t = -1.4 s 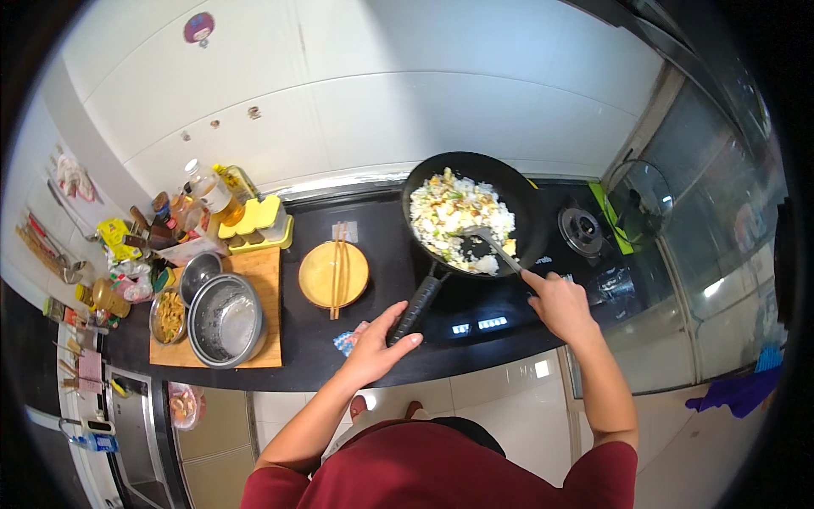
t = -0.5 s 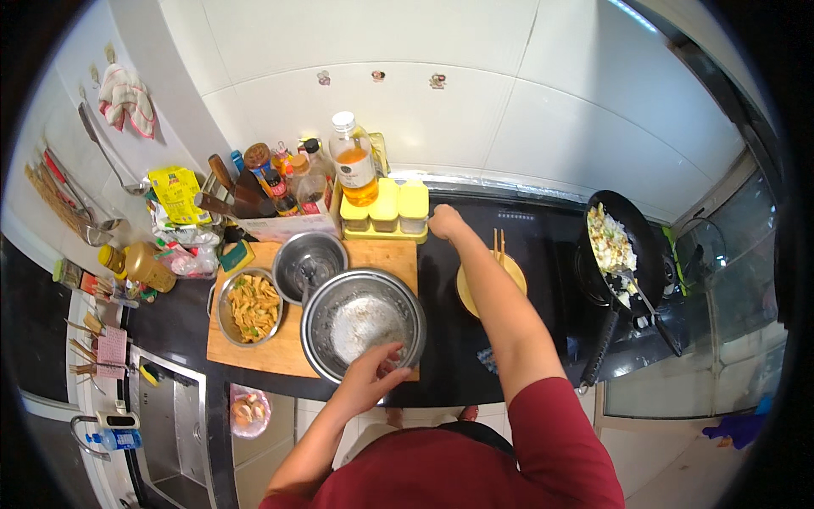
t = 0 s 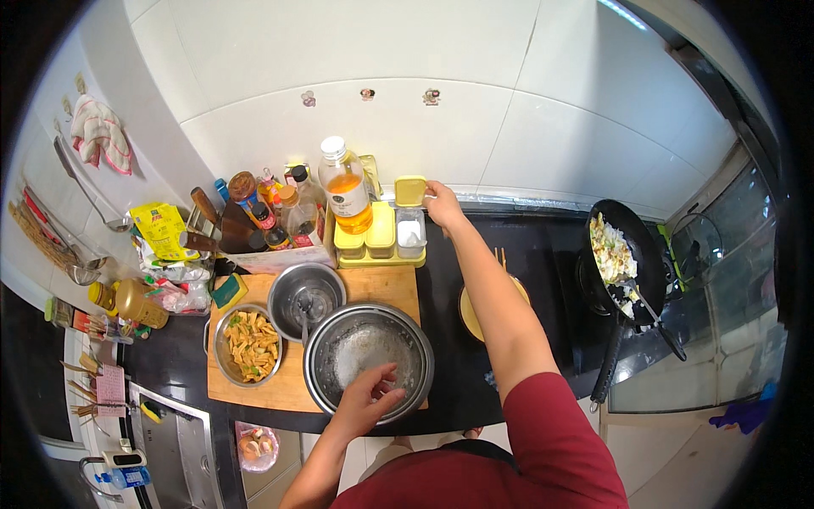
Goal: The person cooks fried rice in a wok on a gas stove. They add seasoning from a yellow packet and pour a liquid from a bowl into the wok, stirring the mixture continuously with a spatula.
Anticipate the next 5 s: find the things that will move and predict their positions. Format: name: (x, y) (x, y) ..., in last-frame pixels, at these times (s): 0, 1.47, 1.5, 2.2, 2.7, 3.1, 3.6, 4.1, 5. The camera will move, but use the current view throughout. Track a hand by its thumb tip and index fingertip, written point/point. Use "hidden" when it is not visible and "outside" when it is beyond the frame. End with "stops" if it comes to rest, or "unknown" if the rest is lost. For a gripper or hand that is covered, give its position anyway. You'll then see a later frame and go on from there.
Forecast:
white seasoning spoon: (412, 235) (417, 221) (420, 216) (647, 216) (664, 210) (665, 235) (655, 206) (664, 236) (663, 215)
left hand: (401, 395)/(394, 366) (394, 378)/(388, 351) (394, 377)/(389, 351) (495, 376)/(496, 351) (532, 385)/(529, 362) (543, 387)/(537, 363) (545, 392)/(538, 369) (552, 390)/(548, 368) (543, 388)/(535, 367)
right hand: (426, 198)/(425, 182) (441, 218)/(442, 223) (442, 216)/(443, 221) (665, 229)/(662, 231) (680, 217)/(677, 220) (681, 240)/(678, 240) (670, 209)/(667, 210) (678, 240)/(677, 240) (671, 220)/(671, 220)

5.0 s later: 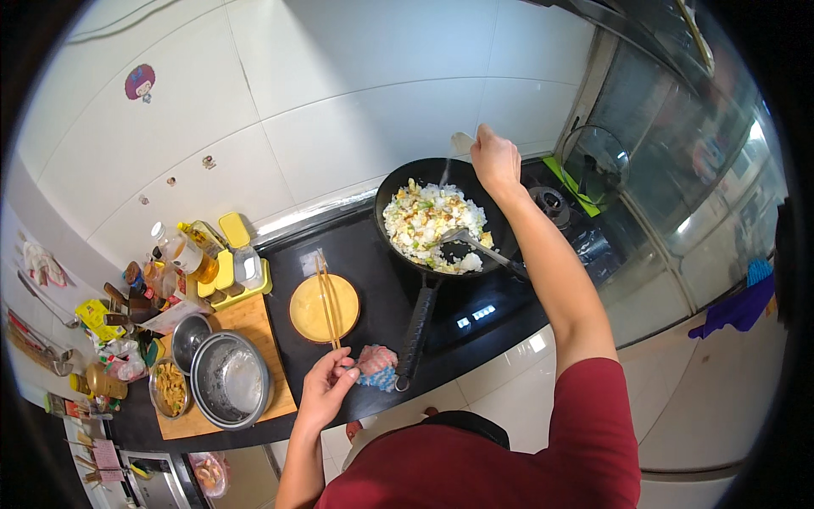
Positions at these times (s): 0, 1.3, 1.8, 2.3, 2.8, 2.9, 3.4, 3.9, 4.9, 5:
metal spatula with black handle: (490, 253) (490, 253) (490, 253) (490, 253) hidden hidden hidden hidden (509, 252) (515, 225)
white seasoning spoon: (464, 144) (261, 263) hidden hidden hidden hidden hidden hidden hidden hidden
gray rice cooker inner pot: (232, 380) (224, 379) (236, 379) (202, 447) outside outside outside outside hidden hidden
left hand: (355, 372)/(348, 352) (213, 420)/(198, 408) (223, 412)/(225, 412) (215, 483)/(212, 481) outside outside outside (191, 461)/(182, 455) (413, 332)/(413, 316) (419, 332)/(416, 313)
right hand: (478, 144)/(482, 144) (267, 259)/(273, 258) (278, 331)/(279, 338) (241, 392)/(242, 399) (151, 473)/(149, 461) (153, 487)/(150, 474) (166, 482)/(165, 472) (240, 469)/(240, 457) (551, 269)/(543, 256) (558, 247)/(556, 236)

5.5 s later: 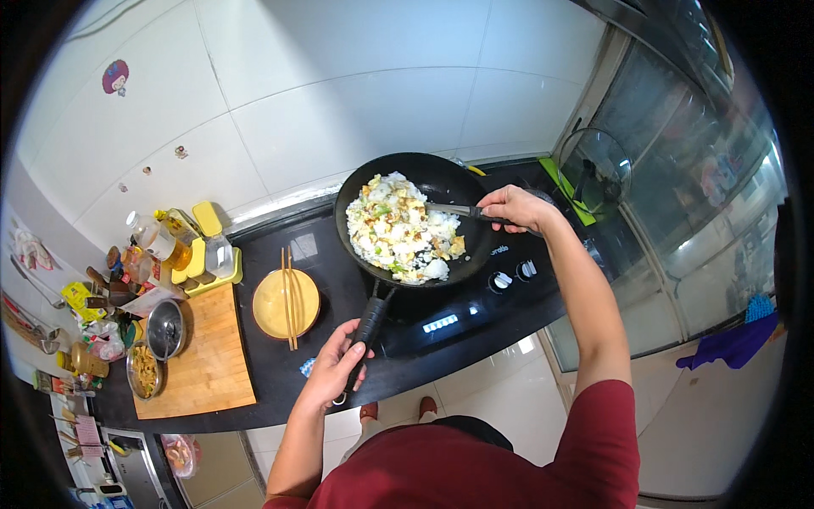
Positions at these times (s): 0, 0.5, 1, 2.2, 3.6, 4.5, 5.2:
metal spatula with black handle: (463, 210) (489, 256) (487, 220) (473, 231) (473, 228) (467, 231) (458, 246)
left hand: (362, 344)/(363, 323) (369, 349)/(365, 324) (369, 350)/(366, 323) (376, 353)/(369, 322) stops
right hand: (486, 213)/(478, 211) (556, 274)/(536, 258) (524, 233)/(515, 218) (497, 241)/(493, 233) (505, 236)/(501, 231) (491, 241)/(484, 237) (487, 259)/(487, 258)

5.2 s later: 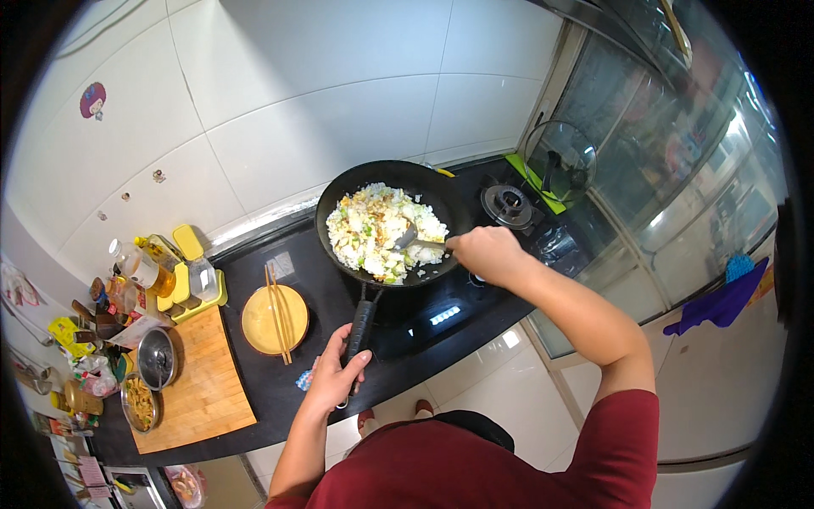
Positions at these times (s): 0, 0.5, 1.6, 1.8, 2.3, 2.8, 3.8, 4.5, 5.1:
metal spatula with black handle: (435, 244) (430, 256) (454, 238) (440, 236) (453, 242) (464, 228) (455, 232) (443, 222) (451, 230)
right hand: (464, 253)/(464, 254) (458, 253)/(456, 253) (481, 241)/(476, 239) (466, 240)/(468, 239) (477, 241)/(472, 240) (489, 223)/(486, 219) (483, 229)/(478, 226) (470, 225)/(466, 222) (480, 225)/(475, 223)

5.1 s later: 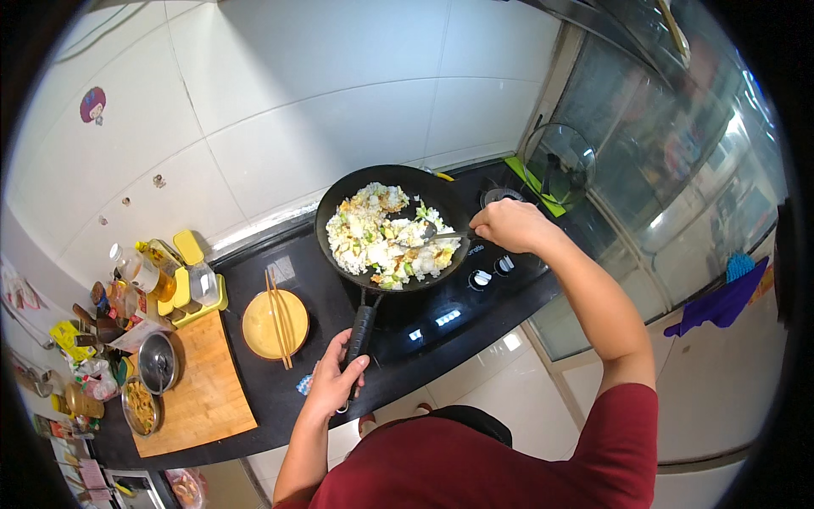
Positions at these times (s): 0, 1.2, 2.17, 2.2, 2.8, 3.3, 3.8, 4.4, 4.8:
metal spatula with black handle: (454, 235) (440, 238) (444, 234) (441, 237) (443, 226) (429, 234) (426, 257) (427, 240) (414, 225)
right hand: (483, 230)/(478, 228) (462, 241)/(457, 237) (475, 237)/(469, 232) (473, 239)/(466, 234) (472, 222)/(466, 220) (459, 244)/(458, 246) (455, 262)/(455, 262) (449, 247)/(454, 248) (442, 228)/(444, 230)

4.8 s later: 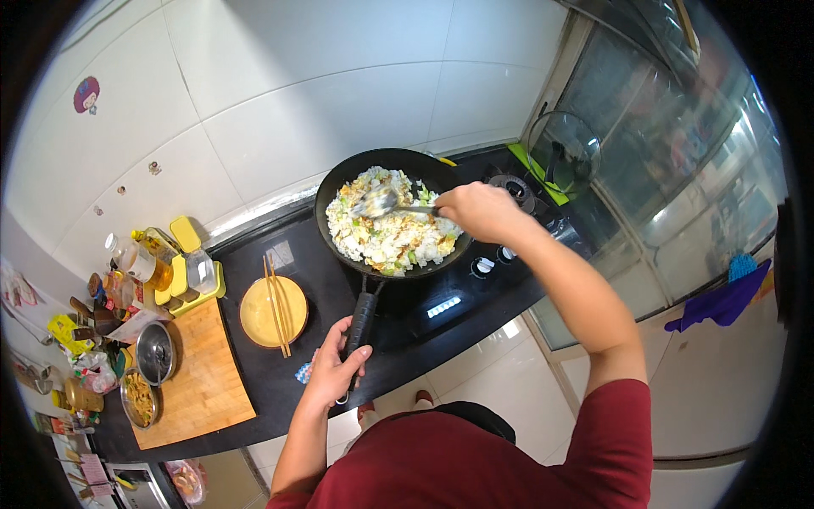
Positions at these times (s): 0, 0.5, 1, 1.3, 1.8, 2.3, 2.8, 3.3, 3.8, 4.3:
metal spatula with black handle: (418, 209) (456, 226) (483, 192) (436, 189) (470, 224) (465, 200) (457, 205) (438, 188) (476, 241) (475, 228)
left hand: (368, 350)/(358, 320) (369, 349)/(361, 320) (369, 349)/(360, 321) (371, 349)/(361, 320) (367, 349)/(357, 321) (368, 348)/(360, 321) (368, 348)/(361, 320) (342, 338)/(334, 318) (334, 217)/(334, 213) (349, 210)/(349, 211)
right hand: (447, 213)/(449, 215) (485, 218)/(482, 221) (513, 192)/(525, 181) (461, 198)/(467, 195) (542, 242)/(522, 219) (517, 209)/(506, 206) (494, 216)/(494, 208) (471, 200)/(467, 192) (534, 265)/(519, 243) (514, 250)/(506, 237)

